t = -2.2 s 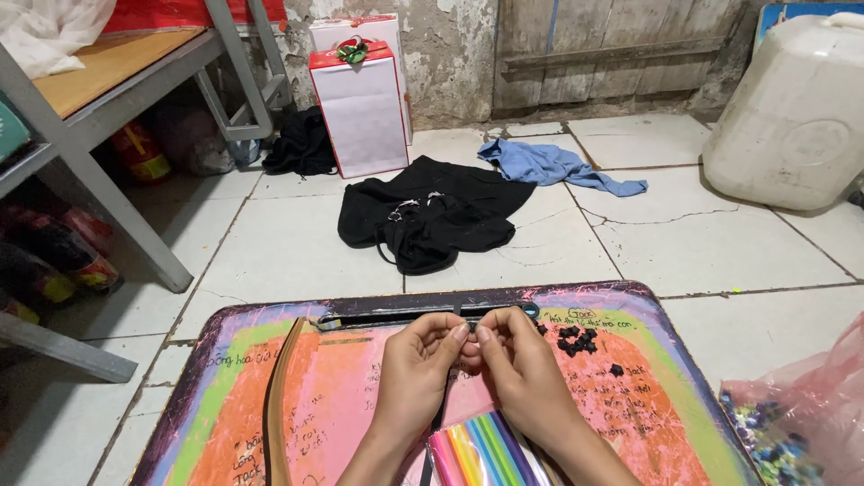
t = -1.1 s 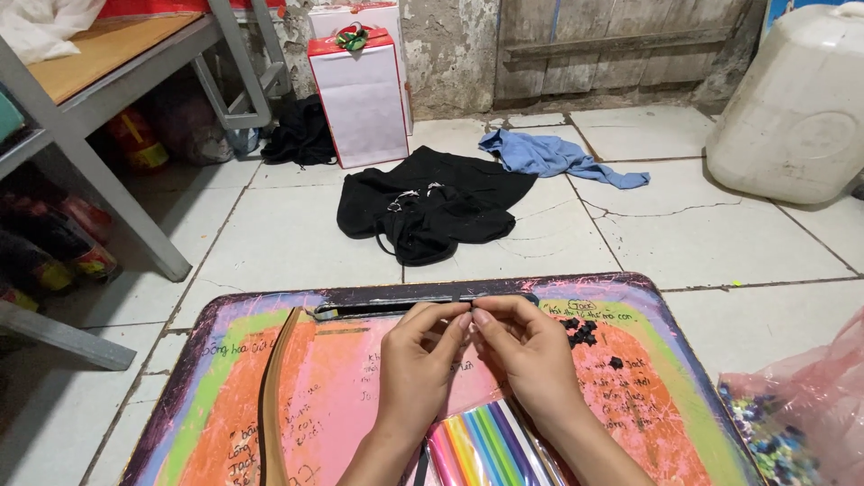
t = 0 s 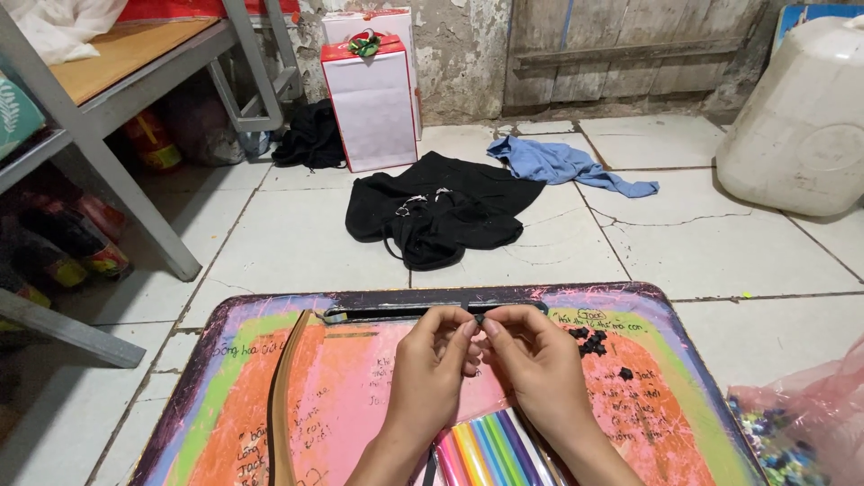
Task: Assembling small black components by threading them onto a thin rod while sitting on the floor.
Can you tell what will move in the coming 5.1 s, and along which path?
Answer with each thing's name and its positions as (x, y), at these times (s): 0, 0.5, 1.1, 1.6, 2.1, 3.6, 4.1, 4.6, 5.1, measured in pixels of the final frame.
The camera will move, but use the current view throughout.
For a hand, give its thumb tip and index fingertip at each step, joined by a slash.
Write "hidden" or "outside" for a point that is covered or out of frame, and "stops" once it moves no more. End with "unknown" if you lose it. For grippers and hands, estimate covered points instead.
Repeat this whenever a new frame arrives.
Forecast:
pack of rainbow paper strips: (490, 454) (490, 454) (490, 454) (490, 454) (490, 454) (519, 436) (788, 448) hidden hidden
long black paper strip: (431, 466) (431, 466) (431, 466) (431, 466) (431, 466) (431, 466) (431, 466) (431, 466) (441, 411)
small black paper star: (479, 323) (479, 323) (480, 325) (488, 321) (573, 328) (612, 330) stops
left hand: (471, 331)/(477, 327) (471, 332)/(477, 329) (470, 332)/(478, 331) (477, 334)/(483, 330) (486, 352)/(489, 347) (532, 468)/(495, 388) (586, 466)/(592, 447) (463, 357)/(438, 337) (471, 321)/(449, 324)
right hand: (491, 330)/(485, 324) (490, 332)/(483, 326) (488, 331)/(480, 331) (493, 328)/(495, 328) (578, 326)/(577, 319) (567, 424)/(574, 396) (830, 479)/(817, 463) unknown

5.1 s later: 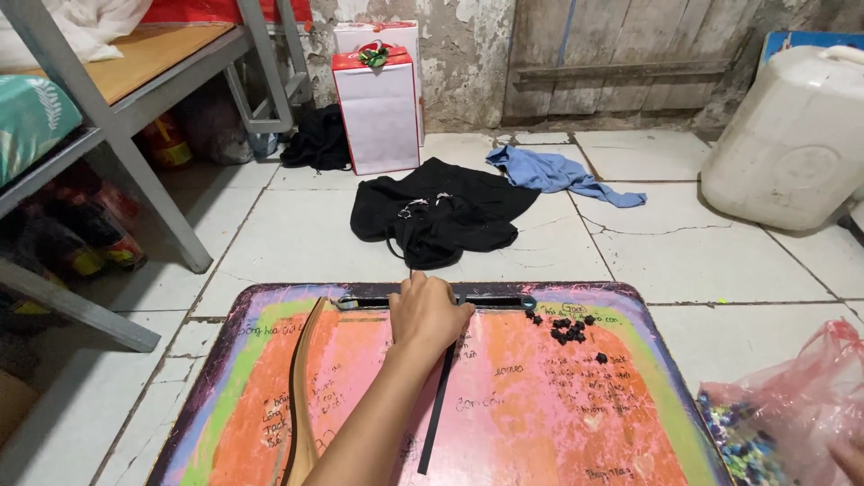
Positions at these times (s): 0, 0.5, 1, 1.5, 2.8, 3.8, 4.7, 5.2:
long black paper strip: (441, 385) (458, 347) (500, 296) (469, 280) (490, 276) (509, 273) (510, 287) (510, 287)
left hand: (468, 309)/(449, 311) (484, 260)/(481, 261) (499, 307)/(502, 315) (472, 291)/(480, 295) (487, 307)/(493, 306) (491, 308)/(496, 314) (483, 301)/(489, 303) (477, 306)/(473, 279)

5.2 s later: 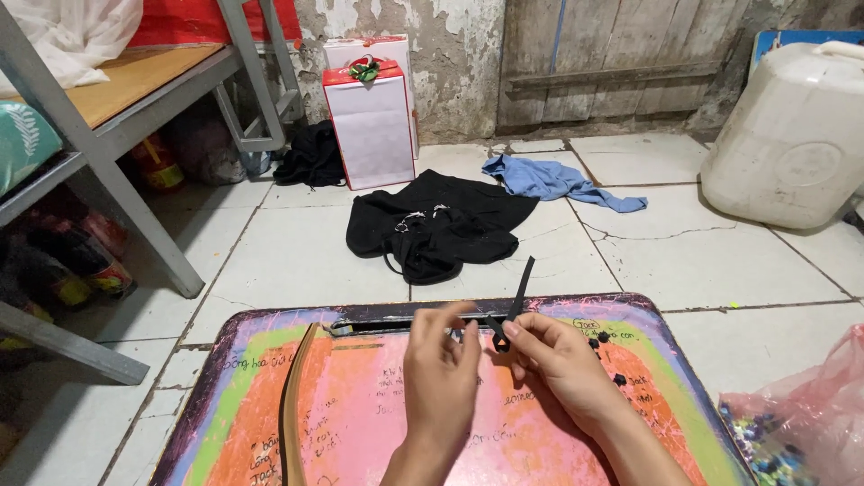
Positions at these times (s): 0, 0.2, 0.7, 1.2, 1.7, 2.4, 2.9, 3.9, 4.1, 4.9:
long black paper strip: (513, 312) (512, 306) (513, 305) (494, 318) (484, 307) (473, 319) (456, 312) (473, 316) stops
left hand: (478, 335)/(473, 305) (486, 347)/(492, 328) (491, 347)/(496, 349) (481, 337)/(487, 340) (480, 333)/(488, 332) (472, 316)/(478, 337) (452, 311)/(460, 320) (477, 329)/(480, 331) stops
right hand: (510, 327)/(503, 342) (507, 326)/(498, 342) (506, 329)/(500, 343) (501, 342)/(497, 335) (501, 332)/(491, 339) (497, 333)/(492, 350) (488, 353)/(489, 369) (498, 336)/(494, 334) stops

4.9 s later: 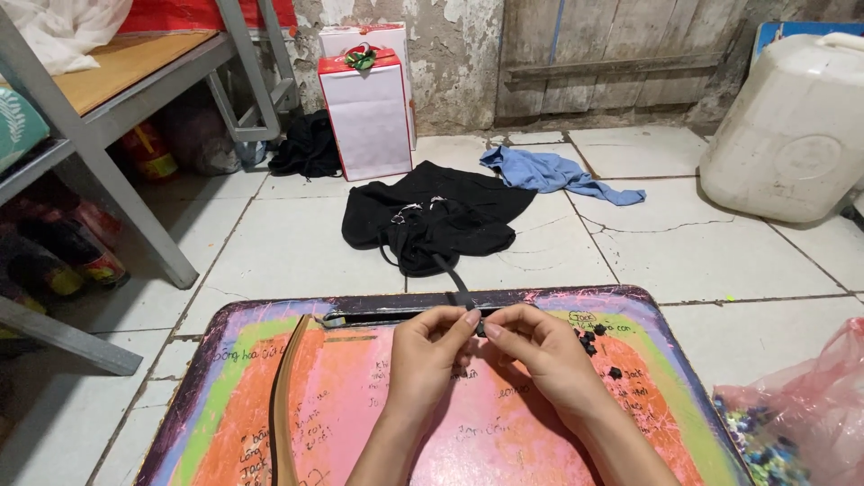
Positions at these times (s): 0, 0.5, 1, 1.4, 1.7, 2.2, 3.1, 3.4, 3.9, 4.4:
long black paper strip: (466, 298) (466, 301) (466, 307) (478, 308) (482, 309) (471, 307) (469, 308) (473, 310) stops
left hand: (474, 317)/(478, 320) (474, 319)/(476, 324) (471, 320)/(472, 332) (472, 317)/(479, 338) (482, 330)/(487, 337) (470, 314)/(474, 329) (469, 312)/(472, 328) (468, 313)/(475, 326) (484, 332)/(485, 337) (475, 315)/(478, 332)

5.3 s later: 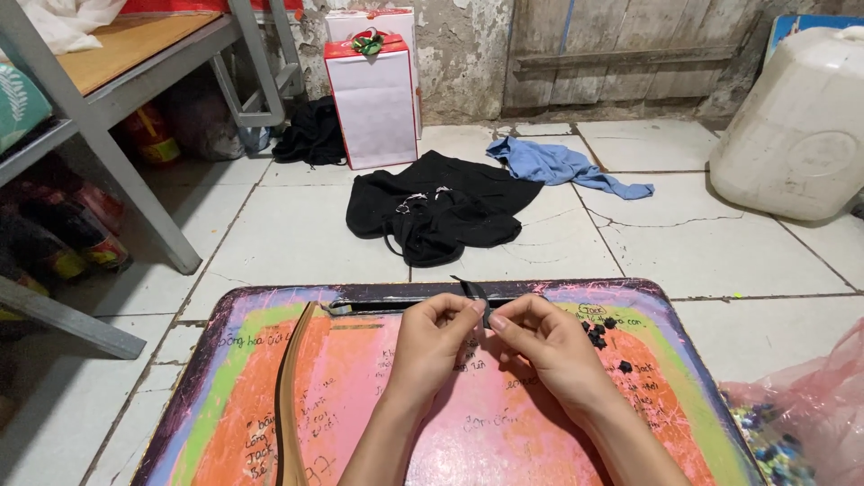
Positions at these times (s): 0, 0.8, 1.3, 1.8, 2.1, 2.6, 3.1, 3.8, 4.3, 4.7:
left hand: (480, 307)/(484, 317) (487, 322)/(491, 325) (490, 320)/(495, 326) (478, 303)/(481, 318) (475, 302)/(479, 314) (474, 302)/(480, 314) (478, 305)/(481, 313) (495, 326)/(495, 322) stops

